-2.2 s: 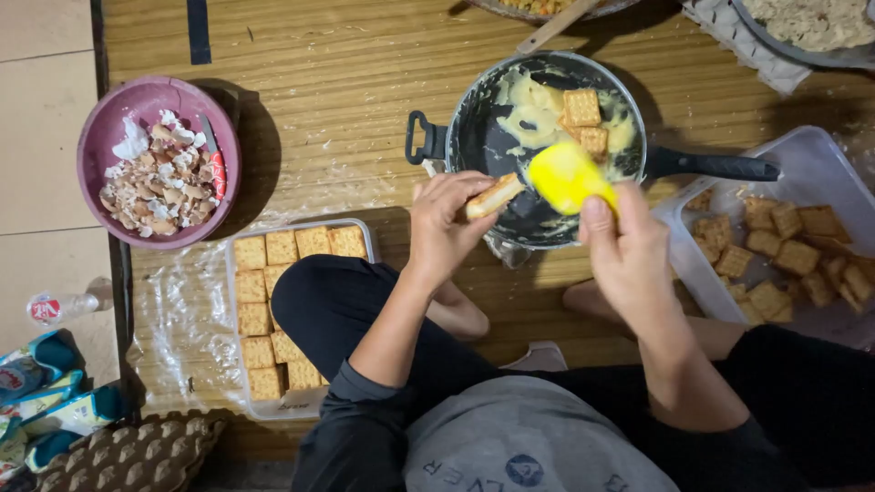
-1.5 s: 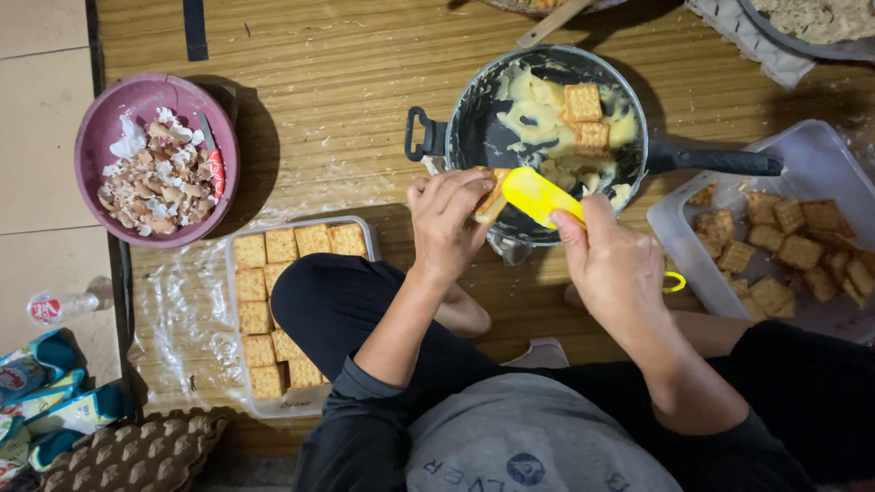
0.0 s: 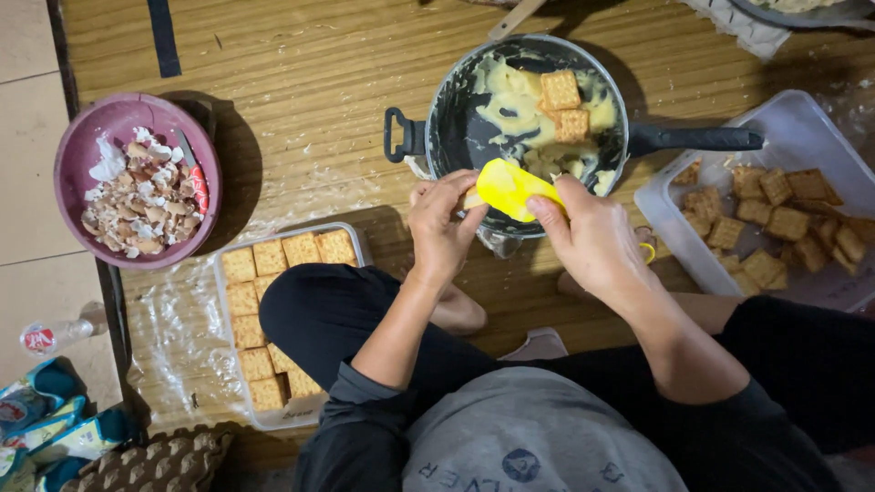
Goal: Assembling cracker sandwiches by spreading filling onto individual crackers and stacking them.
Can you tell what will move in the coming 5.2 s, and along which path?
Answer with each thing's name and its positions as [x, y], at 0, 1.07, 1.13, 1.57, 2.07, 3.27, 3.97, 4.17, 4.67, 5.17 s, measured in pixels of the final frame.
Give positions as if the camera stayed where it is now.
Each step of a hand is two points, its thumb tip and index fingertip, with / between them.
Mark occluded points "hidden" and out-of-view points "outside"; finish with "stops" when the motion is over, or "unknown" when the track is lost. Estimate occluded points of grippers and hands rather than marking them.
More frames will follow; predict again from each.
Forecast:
yellow spatula: [522, 193] hidden hidden [568, 213] [619, 175] [639, 148] [541, 156] [548, 152] [506, 184] [468, 175]
filled cracker sandwich: [473, 198] [140, 347] [153, 373] [285, 394] [293, 381] hidden [261, 389] stops
square cracker: [559, 90] [559, 90] [559, 90] [559, 90] [559, 90] hidden [410, 149] [378, 166] stops
left hand: [492, 198]/[480, 180] [152, 341]/[162, 339] [165, 365]/[176, 369] [296, 384]/[304, 390] [303, 387]/[302, 388] [572, 98]/[567, 73] [402, 157]/[398, 148] [369, 172]/[365, 166] [359, 168]/[357, 164] [365, 169]/[361, 159]

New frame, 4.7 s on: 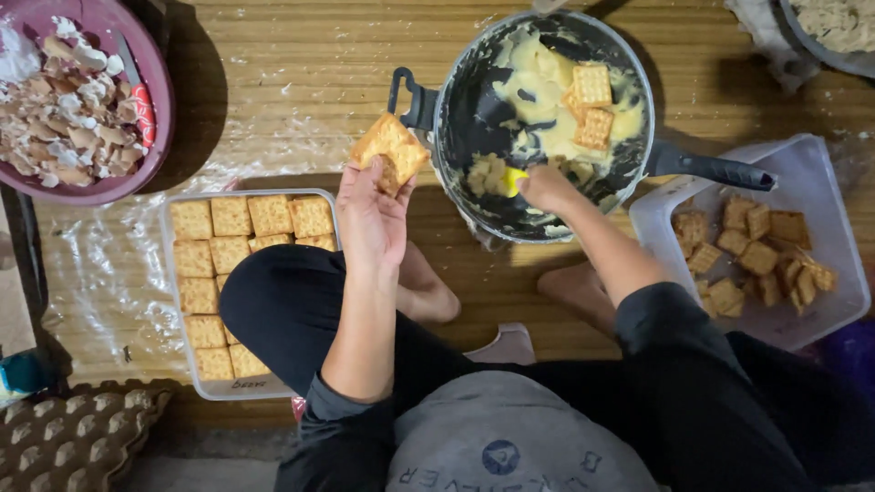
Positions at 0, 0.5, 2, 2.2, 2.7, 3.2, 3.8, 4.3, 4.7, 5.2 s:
yellow spatula: [515, 180] [479, 165] [550, 208] [546, 198] [544, 204] [576, 199] [559, 183] [559, 174] [509, 197] [547, 203]
square cracker: [390, 152] [391, 148] [483, 176] [483, 178] [481, 172] [490, 184] [485, 177] [492, 169] [476, 172] [501, 204]
left hand: [375, 157]/[372, 150] [378, 155]/[373, 140] [479, 216]/[488, 155] [480, 216]/[479, 150] [475, 213]/[464, 141] [472, 222]/[467, 139] [472, 221]/[462, 139] [469, 214]/[458, 132] [464, 216]/[454, 137] [475, 246]/[489, 153]
right hand: [518, 181]/[530, 184] [472, 132]/[469, 146] [584, 201]/[583, 202] [576, 204]/[576, 200] [581, 203]/[570, 196] [583, 204]/[584, 192] [568, 219]/[571, 202] [553, 203]/[546, 191] [540, 222]/[535, 197] [564, 207]/[566, 196]

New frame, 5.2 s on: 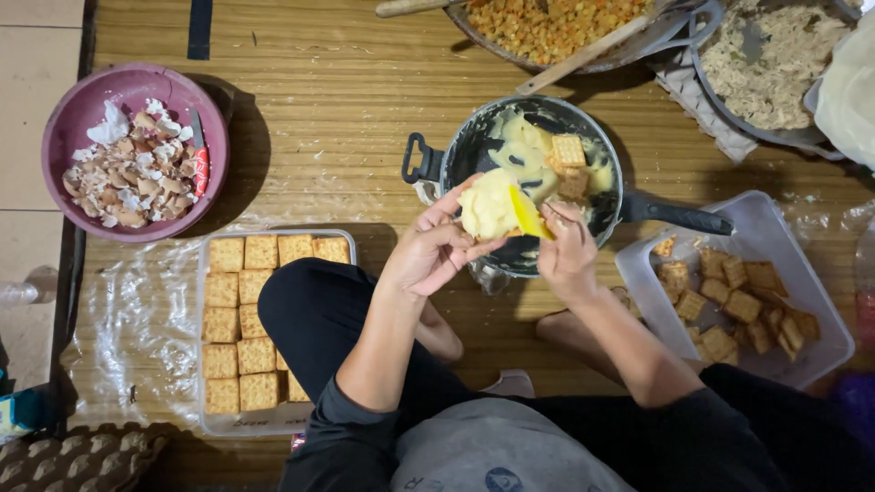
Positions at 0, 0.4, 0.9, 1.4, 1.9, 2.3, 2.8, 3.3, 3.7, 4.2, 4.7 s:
square cracker: [489, 205] [487, 204] [492, 220] [447, 182] [447, 180] [459, 182] [483, 211] [482, 194] [485, 197] [486, 199] [467, 199]
square cracker: [567, 150] [567, 150] [567, 150] [567, 150] [563, 146] [566, 133] [483, 193] [484, 208] [485, 209] [487, 208] [467, 211]
left hand: [470, 239]/[480, 170] [465, 241]/[479, 171] [466, 250]/[486, 185] [433, 219]/[436, 159] [386, 181]/[431, 168] [405, 176]/[447, 171] [476, 216]/[470, 192] [491, 225]/[470, 198] [490, 222]/[473, 198] [493, 220]/[478, 200] [477, 214]/[462, 197]
right hand: [543, 224]/[544, 215] [551, 223]/[549, 211] [543, 219]/[548, 217] [546, 233]/[542, 221] [552, 164]/[573, 154] [579, 145]/[586, 137] [513, 205]/[526, 190] [492, 233]/[501, 193] [488, 233]/[502, 205] [490, 227]/[501, 203] [516, 205]/[525, 177]

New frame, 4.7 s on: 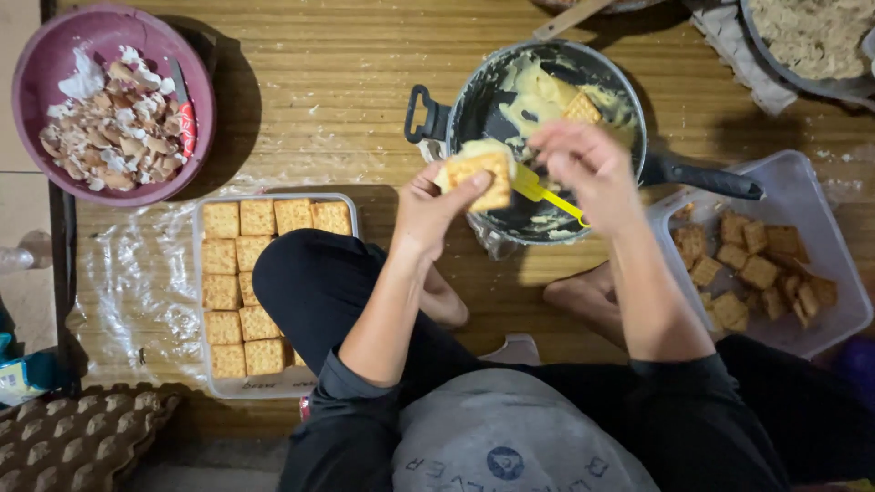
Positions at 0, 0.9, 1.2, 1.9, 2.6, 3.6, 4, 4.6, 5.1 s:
yellow spatula: [539, 190] [572, 142] [540, 170] [532, 182] [561, 164] [538, 181] [540, 183] [593, 181] [652, 214]
square cracker: [479, 165] [478, 161] [482, 177] [485, 196] [504, 188] [494, 195] [496, 196] [475, 176] [501, 191]
square cracker: [479, 180] [485, 174] [476, 186] [481, 190] [501, 179] [493, 188] [496, 190] [469, 174] [502, 182]
left hand: [490, 183]/[473, 162] [502, 188]/[468, 162] [500, 189]/[483, 168] [500, 194]/[491, 170] [510, 192]/[500, 172] [507, 196]/[496, 172] [514, 196]/[503, 174] [481, 177]/[455, 159] [516, 195]/[502, 172]
right hand: [533, 172]/[544, 139] [580, 174]/[577, 160] [555, 190]/[571, 193] [546, 198]/[568, 200] [568, 180]/[586, 189] [553, 194]/[574, 204] [553, 199]/[574, 207] [601, 193]/[614, 211] [653, 214]/[674, 235]

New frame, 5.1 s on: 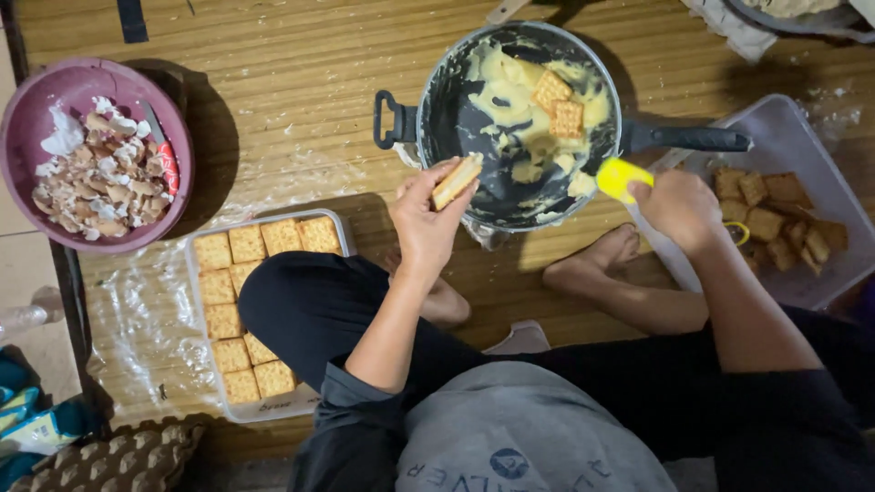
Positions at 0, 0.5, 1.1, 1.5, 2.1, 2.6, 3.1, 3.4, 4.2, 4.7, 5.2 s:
yellow spatula: [628, 182] [517, 162] [607, 160] [506, 164] [517, 170] [520, 162] [506, 171] [512, 167] [564, 142] [628, 172] [489, 184]
square cracker: [459, 184] [464, 189] [462, 164] [462, 183] [474, 186] [482, 188] [464, 186] [468, 185] [474, 178] [468, 180] [452, 197]
square cracker: [453, 178] [457, 184] [458, 175] [458, 178] [473, 196] [481, 197] [459, 180] [463, 178] [469, 172] [463, 174] [448, 193]
left hand: [475, 187]/[457, 166] [478, 192]/[464, 173] [483, 186]/[448, 157] [487, 186]/[471, 165] [498, 204]/[487, 174] [499, 209]/[490, 178] [486, 185]/[472, 163] [484, 182]/[470, 165] [486, 181]/[470, 161] [483, 185]/[467, 168] [479, 185]/[464, 169]
right hand: [628, 181]/[654, 199] [528, 180]/[551, 181] [610, 171]/[632, 184] [513, 175]/[538, 179] [525, 178]/[556, 175] [527, 167]/[557, 163] [520, 182]/[539, 198] [523, 178]/[544, 193] [572, 152]/[587, 163] [632, 174]/[651, 199] [508, 193]/[533, 193]

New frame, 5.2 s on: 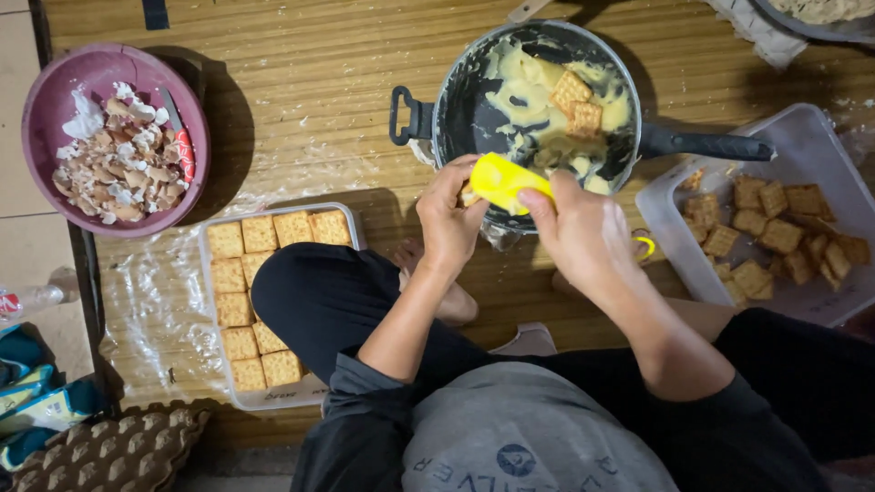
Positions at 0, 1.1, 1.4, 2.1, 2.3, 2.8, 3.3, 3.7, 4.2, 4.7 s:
yellow spatula: [510, 184] [583, 164] [516, 184] [536, 175] [578, 156] [656, 193] [514, 184] [562, 160] [642, 186] [572, 175]
square cracker: [472, 195] [494, 178] [493, 181] [492, 188] [502, 186] [486, 170] [496, 179] [505, 187] [483, 168] [480, 179]
square cracker: [468, 191] [489, 184] [489, 187] [489, 195] [495, 179] [487, 180] [493, 180] [498, 181] [490, 179] [464, 183]
left hand: [499, 185]/[485, 168] [510, 189]/[488, 166] [502, 192]/[490, 170] [514, 191]/[501, 170] [516, 189]/[499, 168] [504, 184]/[480, 158] [497, 190]/[482, 169] [517, 192]/[502, 174] [503, 190]/[479, 162] [459, 166]/[474, 164]
right hand: [529, 195]/[553, 195] [589, 180]/[610, 190] [531, 193]/[553, 200] [549, 182]/[575, 194] [581, 168]/[605, 184] [665, 195]/[682, 207] [530, 190]/[553, 191] [568, 169]/[588, 178] [653, 188]/[666, 205] [582, 178]/[600, 182]

